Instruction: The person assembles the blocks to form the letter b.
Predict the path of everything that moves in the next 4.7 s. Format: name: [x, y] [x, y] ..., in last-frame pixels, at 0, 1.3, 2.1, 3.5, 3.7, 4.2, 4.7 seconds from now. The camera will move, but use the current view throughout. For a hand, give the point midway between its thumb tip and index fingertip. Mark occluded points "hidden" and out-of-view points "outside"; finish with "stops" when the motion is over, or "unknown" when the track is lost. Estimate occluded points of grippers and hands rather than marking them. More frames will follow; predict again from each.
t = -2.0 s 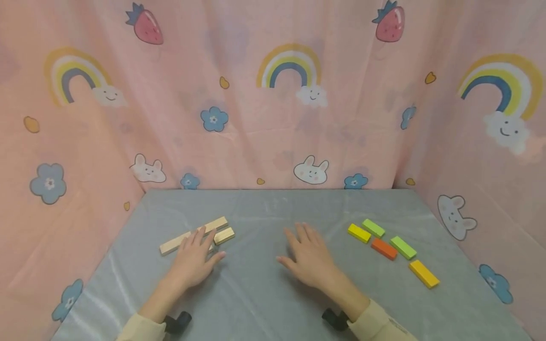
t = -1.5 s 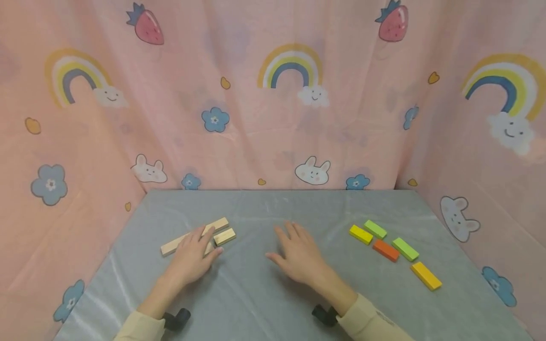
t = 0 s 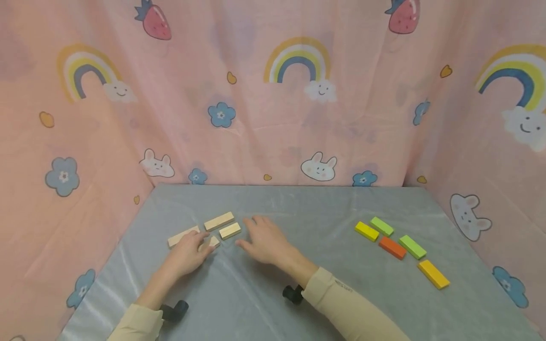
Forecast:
plain wooden block: [229, 230] [230, 230] [226, 231] [255, 239] [260, 241] [273, 251] [283, 262]
right hand: [248, 230] [240, 227] [233, 233] [264, 238] [268, 241] [281, 252] [291, 260]

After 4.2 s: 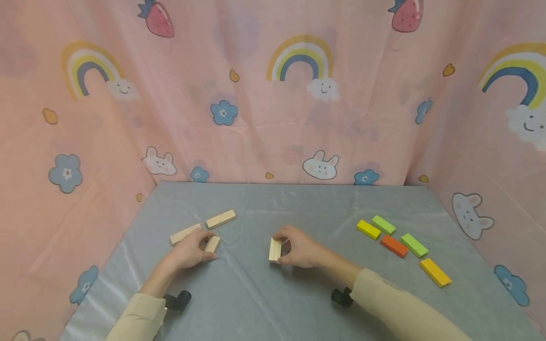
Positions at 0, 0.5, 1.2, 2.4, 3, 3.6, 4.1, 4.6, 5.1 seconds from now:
plain wooden block: [276, 249] [285, 260] [284, 267] [281, 270] [272, 266] stops
plain wooden block: [212, 245] [212, 245] [213, 247] [216, 245] [229, 241] [251, 234] [265, 235] [269, 239] [271, 242]
left hand: [224, 245] [225, 244] [225, 245] [227, 245] [239, 240] [262, 232] [274, 235] [278, 237] [280, 238]
right hand: [283, 249] [294, 258] [291, 266] [290, 270] [281, 267] stops

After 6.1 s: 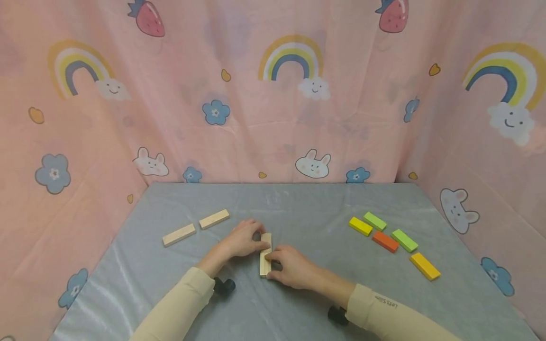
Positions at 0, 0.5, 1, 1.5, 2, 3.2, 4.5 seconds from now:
plain wooden block: [214, 219] [214, 219] [214, 219] [214, 219] hidden [220, 221] [228, 222]
left hand: [275, 239] [275, 239] [275, 239] [269, 235] [248, 223] [227, 218] [239, 219]

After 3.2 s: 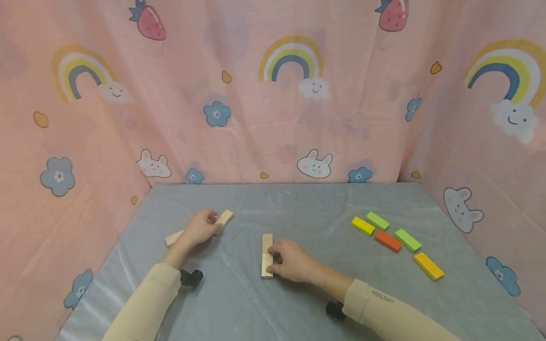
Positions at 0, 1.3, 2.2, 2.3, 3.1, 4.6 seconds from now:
plain wooden block: [222, 222] [230, 223] [254, 218] [257, 217] [267, 222] [267, 221]
left hand: [229, 219] [240, 220] [265, 215] [267, 215] [277, 219] [265, 219]

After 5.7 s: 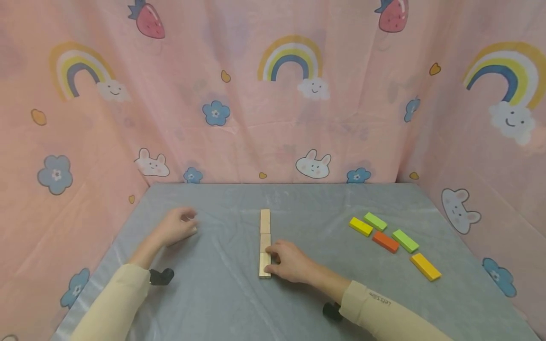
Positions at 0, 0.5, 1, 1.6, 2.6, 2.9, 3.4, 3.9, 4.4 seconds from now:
plain wooden block: hidden [182, 234] [183, 235] [187, 234] [198, 231] [205, 227] [223, 221] [238, 215] [247, 210]
left hand: [206, 216] [191, 226] [191, 231] [198, 230] [208, 228] [215, 224] [233, 219] [248, 214] [257, 208]

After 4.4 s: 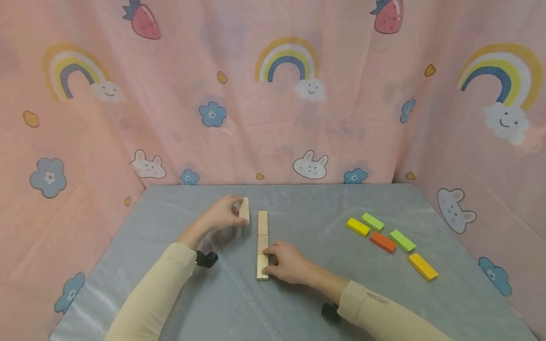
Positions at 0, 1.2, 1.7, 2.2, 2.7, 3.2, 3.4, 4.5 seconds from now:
plain wooden block: [244, 211] [260, 197] stops
left hand: [255, 209] [269, 195] [270, 199] [271, 198] [272, 200] [272, 207] [271, 213] [273, 232]
right hand: [271, 261] [270, 262] [270, 262] [270, 262] [270, 262] [280, 258] [289, 257] [355, 235]

